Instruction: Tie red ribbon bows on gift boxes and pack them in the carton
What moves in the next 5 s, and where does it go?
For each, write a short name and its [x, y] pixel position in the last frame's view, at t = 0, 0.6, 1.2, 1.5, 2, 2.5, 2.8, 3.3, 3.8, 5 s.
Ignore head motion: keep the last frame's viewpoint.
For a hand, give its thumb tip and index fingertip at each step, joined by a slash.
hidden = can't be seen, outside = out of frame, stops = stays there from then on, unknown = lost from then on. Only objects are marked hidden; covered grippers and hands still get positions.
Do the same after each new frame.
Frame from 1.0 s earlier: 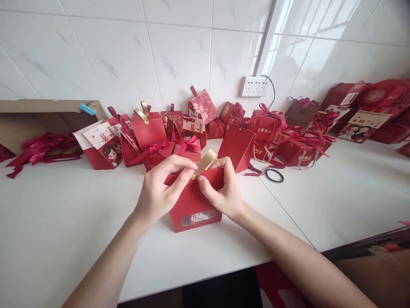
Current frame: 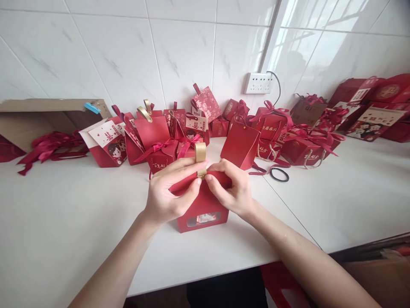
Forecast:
red window gift box with gold loop handle: [202, 204] [201, 204] [200, 204] [201, 204] [201, 205] [201, 206] [201, 207] [201, 206] [201, 207] [210, 158]
left hand: [196, 178]/[211, 163] [197, 174]/[208, 162] [198, 174]/[206, 163] [198, 174]/[206, 164] [197, 176]/[207, 166] [199, 178]/[205, 159] [197, 177]/[204, 158] [197, 176]/[202, 158] [199, 176]/[209, 176] [193, 172]/[184, 154]
right hand: [208, 176]/[208, 178] [209, 173]/[207, 178] [208, 174]/[206, 177] [208, 173]/[203, 175] [208, 174]/[204, 179] [209, 175]/[204, 180] [208, 177]/[204, 180] [207, 174]/[205, 181] [207, 175]/[203, 178] [245, 136]/[234, 136]

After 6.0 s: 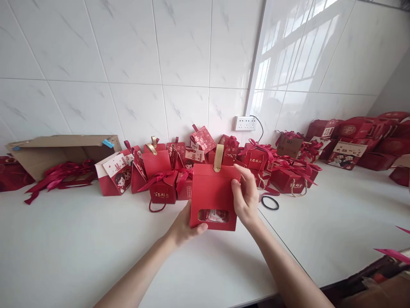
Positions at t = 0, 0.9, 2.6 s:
red window gift box with gold loop handle: [214, 198] [215, 198] [193, 187]
right hand: [235, 180]/[233, 165] [235, 180]/[221, 171] [212, 186]/[211, 182]

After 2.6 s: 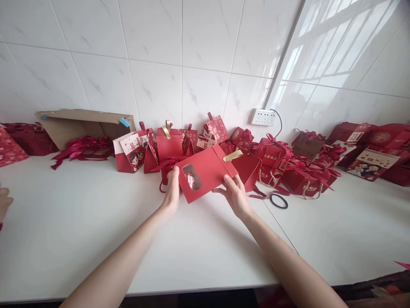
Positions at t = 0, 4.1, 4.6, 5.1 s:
red window gift box with gold loop handle: [205, 173] hidden hidden outside

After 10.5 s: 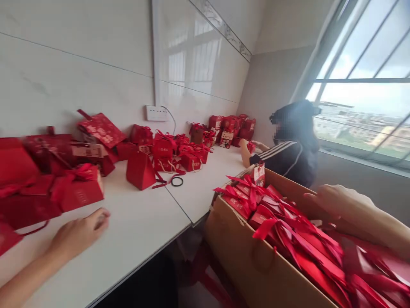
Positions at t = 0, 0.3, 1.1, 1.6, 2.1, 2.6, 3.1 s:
small red gift box with ribbon bow and printed label: [81, 188] [81, 188] [94, 202] [94, 211] [93, 211] [92, 207] [92, 206]
left hand: [109, 216]/[109, 217] [99, 225]/[108, 220] [54, 219]/[61, 213] [73, 214]/[62, 197] [63, 215]/[54, 210] [63, 212]/[58, 220] [60, 210]/[57, 221]
right hand: [304, 195]/[324, 210] [198, 183]/[206, 186] [91, 212]/[92, 179] [107, 201]/[107, 199] [99, 194]/[111, 195] [100, 197]/[111, 199] [100, 192]/[110, 199]

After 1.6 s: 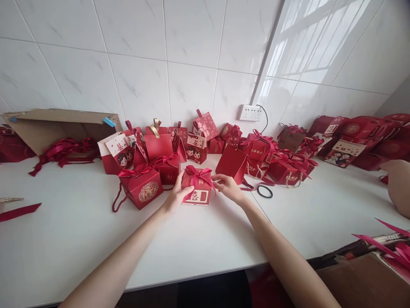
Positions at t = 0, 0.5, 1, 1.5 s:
left hand: [194, 184]/[185, 168] [193, 183]/[186, 177] [190, 181]/[186, 184] [188, 178]/[184, 185]
right hand: [210, 182]/[208, 180] [212, 175]/[215, 179] [210, 178]/[214, 182] [214, 174]/[215, 182]

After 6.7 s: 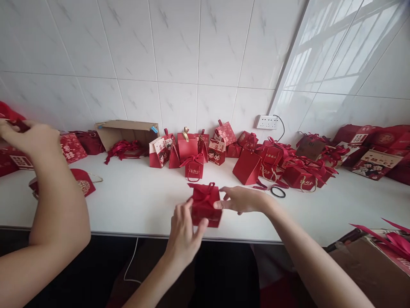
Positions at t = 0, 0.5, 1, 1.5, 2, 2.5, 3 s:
red gift box with round gold emblem, bow and rope handle: [206, 205] [226, 216] [230, 216] [231, 216] [232, 218] [232, 219] [229, 220]
left hand: [201, 217]/[197, 205] [218, 190]/[210, 196] [219, 196]/[209, 208] [223, 197]/[220, 202] [231, 195]/[222, 200] [230, 196]/[224, 202] [229, 195]/[227, 200]
right hand: [214, 203]/[219, 194] [237, 188]/[240, 194] [242, 191]/[248, 207] [243, 195]/[248, 209] [244, 196]/[249, 210] [246, 199]/[248, 206] [236, 202]/[232, 205]

